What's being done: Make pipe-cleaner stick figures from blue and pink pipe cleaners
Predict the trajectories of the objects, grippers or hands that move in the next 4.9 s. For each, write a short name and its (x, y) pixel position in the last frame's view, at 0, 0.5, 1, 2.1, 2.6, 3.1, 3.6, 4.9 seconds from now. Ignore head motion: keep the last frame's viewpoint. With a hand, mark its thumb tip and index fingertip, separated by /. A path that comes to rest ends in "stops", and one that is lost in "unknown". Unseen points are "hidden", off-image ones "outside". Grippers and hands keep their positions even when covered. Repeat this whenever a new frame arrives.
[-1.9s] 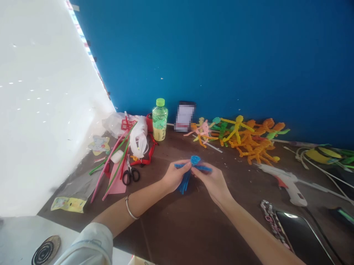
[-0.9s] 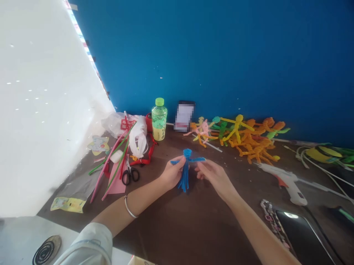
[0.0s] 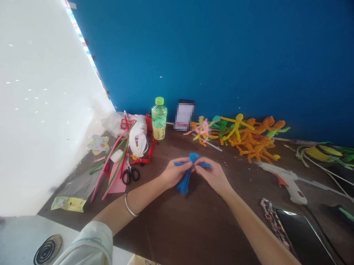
left hand: (192, 164)/(194, 159) (189, 161)/(190, 158) (189, 159)/(192, 163) (186, 159)/(186, 157) (190, 163)/(189, 157) (189, 164)/(189, 158) (187, 160)/(187, 157) (192, 167)/(195, 167)
right hand: (195, 166)/(196, 165) (192, 162)/(194, 162) (192, 164)/(192, 163) (191, 164)/(191, 165) (191, 166)/(191, 170) (195, 164)/(194, 165) (192, 165)/(191, 165) (202, 178)/(192, 174)

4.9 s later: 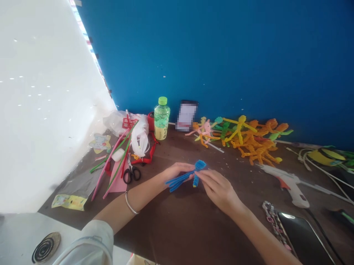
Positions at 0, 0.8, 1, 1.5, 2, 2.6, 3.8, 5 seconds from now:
blue pipe-cleaner stick figure: (190, 174) (192, 172) (194, 171) (196, 177) (196, 179) (198, 169) (195, 171) (186, 155)
left hand: (194, 168)/(197, 168) (198, 174)/(198, 166) (197, 172)/(198, 164) (198, 170)/(198, 169) (197, 168)/(195, 170) (195, 168)/(194, 158) (193, 164)/(195, 159) (187, 155)/(189, 155)
right hand: (204, 179)/(194, 174) (208, 168)/(205, 169) (203, 166)/(199, 174) (200, 171)/(199, 172) (203, 172)/(198, 171) (205, 165)/(203, 164) (204, 166)/(203, 165) (212, 167)/(210, 164)

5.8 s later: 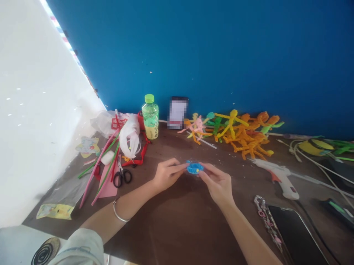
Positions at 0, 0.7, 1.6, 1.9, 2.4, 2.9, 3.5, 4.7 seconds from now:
blue pipe-cleaner stick figure: (193, 169) (190, 176) (180, 160) (184, 154) (173, 153) (175, 150) stops
pink pipe cleaner: (94, 170) (94, 170) (94, 170) (94, 170) (94, 170) (94, 170) (96, 170) (39, 123)
left hand: (183, 170)/(189, 164) (191, 175)/(192, 174) (180, 159)/(179, 155) (183, 155)/(181, 153) (173, 152)/(173, 150) (173, 148)/(174, 149) (175, 146)/(178, 150) (173, 146)/(174, 148)
right hand: (199, 172)/(198, 163) (205, 167)/(200, 163) (185, 169)/(185, 165) (185, 160)/(187, 159) unknown

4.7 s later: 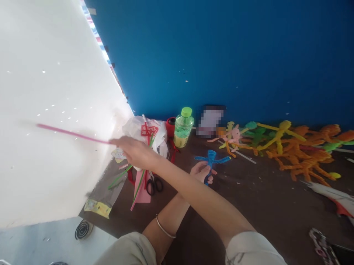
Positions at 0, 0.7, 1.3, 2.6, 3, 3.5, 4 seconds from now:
blue pipe-cleaner stick figure: (210, 165) (213, 168) (216, 171) (217, 175) (219, 175) (220, 178) (225, 189)
pink pipe cleaner: (91, 139) (281, 213) (255, 224) (255, 218) (265, 214) (265, 214) (271, 219)
left hand: (211, 164)/(209, 164) (212, 168)/(215, 175) (213, 168)/(214, 178) (218, 173)/(219, 174) (218, 173)/(216, 176) (217, 175)/(217, 179) (222, 184)/(221, 189)
right hand: (126, 147)/(110, 141) (256, 195)/(246, 189) (225, 179)/(223, 177) (226, 182)/(225, 181) (229, 183)/(227, 182) (230, 185)/(227, 183) (232, 188)/(229, 190)

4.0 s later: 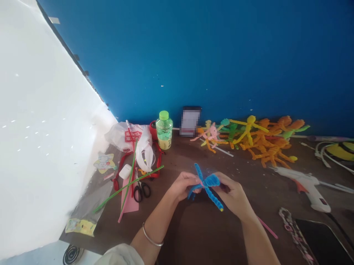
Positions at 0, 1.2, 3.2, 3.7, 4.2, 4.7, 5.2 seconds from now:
blue pipe-cleaner stick figure: (204, 185) (195, 165) (192, 165) (195, 173) (200, 179) (199, 176) (197, 175)
pink pipe cleaner: (243, 206) (238, 158) (238, 167) (227, 185) (226, 186) (228, 188) (229, 189)
left hand: (200, 180)/(201, 185) (197, 172)/(196, 173) (190, 167)/(191, 168) (195, 170)/(195, 170) (199, 175)/(199, 175) stops
right hand: (209, 183)/(207, 185) (205, 180)/(200, 186) (186, 179)/(181, 178) (208, 175)/(204, 173) (204, 178)/(200, 177) (204, 174)/(200, 172) (203, 174)/(202, 174)

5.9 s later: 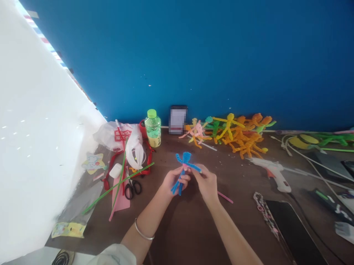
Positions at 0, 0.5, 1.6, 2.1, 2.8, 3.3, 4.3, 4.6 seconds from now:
blue pipe-cleaner stick figure: (184, 169) (189, 174) (190, 172) (191, 168) (190, 166) (188, 165) (188, 171) (189, 171)
pink pipe cleaner: (213, 188) (191, 175) (212, 186) (214, 194) (213, 194) (208, 189) (190, 173) (192, 170)
left hand: (184, 167)/(184, 168) (188, 173)/(185, 178) (189, 170)/(190, 172) (191, 170)/(193, 169) (189, 171)/(193, 171) (186, 166)/(188, 170) (188, 174)/(188, 177) (189, 167)/(191, 180)
right hand: (193, 168)/(189, 166) (191, 173)/(188, 176) (192, 169)/(190, 168) (192, 169)/(191, 166) (191, 170)/(189, 167) (190, 170)/(189, 169) (191, 172)/(187, 173) (193, 170)/(189, 175)

